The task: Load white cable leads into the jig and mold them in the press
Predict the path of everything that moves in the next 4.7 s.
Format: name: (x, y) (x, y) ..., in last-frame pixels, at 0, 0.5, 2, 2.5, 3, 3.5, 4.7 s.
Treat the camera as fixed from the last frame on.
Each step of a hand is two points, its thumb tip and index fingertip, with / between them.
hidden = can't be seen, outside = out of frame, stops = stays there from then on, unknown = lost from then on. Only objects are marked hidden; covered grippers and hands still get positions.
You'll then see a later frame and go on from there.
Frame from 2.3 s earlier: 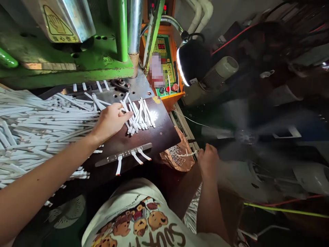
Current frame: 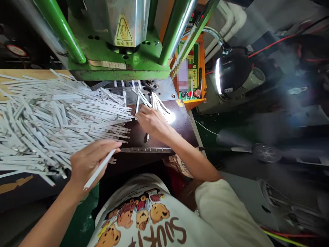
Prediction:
metal jig bar: (146, 150) (148, 150) (144, 150) (144, 148) (142, 148) (142, 148) (125, 66)
metal jig bar: hidden hidden (128, 64) (128, 64) (127, 61) (131, 71) (139, 144)
white plastic runner: hidden hidden (126, 61) (126, 61) (129, 66) (132, 70) (141, 141)
white cable lead: (115, 84) (115, 84) (115, 84) (115, 84) (114, 74) (119, 82) (129, 151)
white cable lead: (123, 84) (123, 84) (123, 84) (123, 84) (121, 75) (128, 82) (138, 149)
white cable lead: (133, 84) (133, 84) (133, 84) (133, 84) (132, 75) (142, 83) (154, 154)
white cable lead: (139, 84) (139, 84) (139, 84) (139, 84) (138, 75) (151, 84) (162, 150)
white cable lead: (100, 169) (144, 155) (146, 160) (146, 160) (146, 160) (146, 160) (122, 81)
white cable lead: hidden (162, 162) (160, 160) (160, 160) (160, 160) (160, 160) (134, 80)
white cable lead: hidden hidden hidden (135, 163) (132, 159) (132, 159) (114, 80)
white cable lead: hidden hidden (175, 141) (165, 158) (160, 153) (160, 153) (141, 80)
left hand: (114, 148)/(120, 145) (141, 152)/(145, 150) unknown
right hand: (138, 118)/(138, 122) (155, 154)/(151, 153) (162, 145)/(160, 145) (157, 149)/(154, 151) (149, 71)/(145, 72) (155, 79)/(148, 74) (142, 74)/(137, 69)

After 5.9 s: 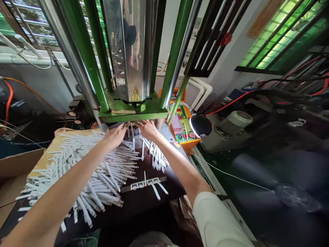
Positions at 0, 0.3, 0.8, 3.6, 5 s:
white cable lead: (134, 190) (134, 190) (134, 190) (138, 197) hidden
left hand: (121, 134)/(129, 126) (108, 199)/(114, 183) (93, 223)/(108, 203) (138, 197)/(148, 184) unknown
right hand: (142, 128)/(136, 125) (170, 169)/(166, 161) (188, 186)/(175, 177) (205, 190)/(203, 183) (152, 164)/(149, 164)

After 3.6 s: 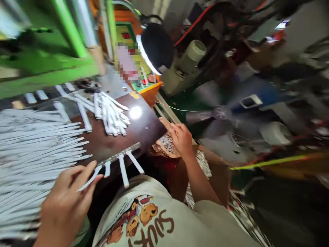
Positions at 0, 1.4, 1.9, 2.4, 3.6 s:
metal jig bar: (117, 156) (117, 156) (116, 159) (110, 159) (103, 163)
white cable lead: hidden hidden (94, 180) (102, 173) (100, 173)
white cable lead: hidden (72, 125) (122, 161) (118, 168) (113, 165)
right hand: (168, 132)/(166, 126) (102, 132)/(98, 133) (119, 161)/(116, 163) (113, 159)/(113, 162) (117, 151)/(117, 153)

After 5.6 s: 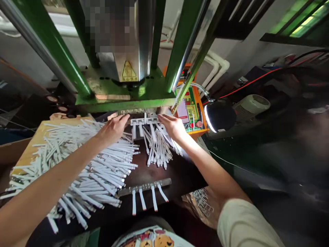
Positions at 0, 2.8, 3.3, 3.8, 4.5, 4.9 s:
metal jig bar: (143, 120) hidden hidden (143, 187) stops
white plastic runner: (145, 119) hidden hidden (144, 184) stops
white cable lead: (141, 130) hidden hidden hidden (142, 202) (142, 202)
white cable lead: (153, 132) hidden hidden (157, 205) stops
white cable lead: (134, 131) hidden hidden hidden (130, 205) (130, 205)

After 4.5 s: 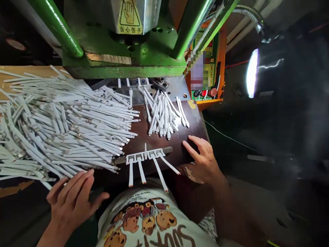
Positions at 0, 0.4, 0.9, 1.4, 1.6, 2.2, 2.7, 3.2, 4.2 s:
metal jig bar: (144, 155) (144, 155) (153, 155) (158, 156) (168, 159) (152, 168) (153, 176) (153, 176) (147, 162)
white plastic runner: (145, 152) (144, 153) (139, 140) (212, 161) hidden hidden hidden hidden hidden
white cable lead: (141, 171) (141, 171) (141, 171) (141, 171) (141, 171) (156, 168) hidden hidden hidden
white cable lead: (160, 174) (160, 174) (160, 174) (160, 174) (160, 174) (170, 179) hidden hidden hidden
white cable lead: (131, 174) (131, 174) (133, 163) (151, 150) (154, 149) (154, 140) hidden hidden hidden
left hand: (102, 186)/(97, 176) (117, 164)/(122, 157) (122, 162)/(127, 163) (131, 167)/(135, 155) (139, 161)/(147, 151) (152, 144)/(145, 149) (153, 121)/(147, 124) (132, 164)/(138, 159) (115, 134)/(121, 124)
right hand: (184, 157)/(181, 144) (160, 155)/(154, 153) (149, 112)/(142, 116) (235, 157)/(232, 151) (181, 167)/(181, 151) (151, 169)/(150, 164) (183, 104)/(190, 111) (134, 136)/(132, 132) (161, 158)/(158, 160)

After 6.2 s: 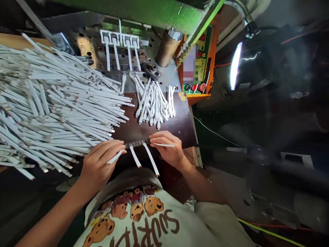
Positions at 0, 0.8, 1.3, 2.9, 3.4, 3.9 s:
metal jig bar: (123, 40) (122, 35) (140, 70) (133, 144) stops
white plastic runner: (120, 35) (135, 57) (143, 68) (134, 141) stops
white cable lead: (117, 56) (117, 54) hidden (128, 153) stops
white cable lead: (130, 58) (130, 54) hidden (144, 153) stops
white cable lead: (108, 56) (106, 53) hidden (118, 155) stops
white cable lead: (137, 58) (138, 54) hidden (155, 151) stops
white cable lead: (135, 156) (135, 156) (135, 156) (120, 59) (119, 55) hidden
white cable lead: (152, 159) (152, 159) (152, 159) (132, 60) (131, 51) hidden
white cable lead: (115, 157) (138, 157) (138, 157) (111, 56) (112, 54) hidden
white cable lead: (164, 145) (158, 150) (158, 150) (139, 61) (138, 54) hidden
left hand: (119, 152)/(125, 149) (98, 36)/(108, 39) (104, 72)/(117, 67) unknown
right hand: (151, 143)/(150, 144) (144, 39)/(137, 41) (173, 77)/(158, 66) (137, 49)/(139, 42) (143, 52)/(133, 49) (125, 44)/(114, 42)

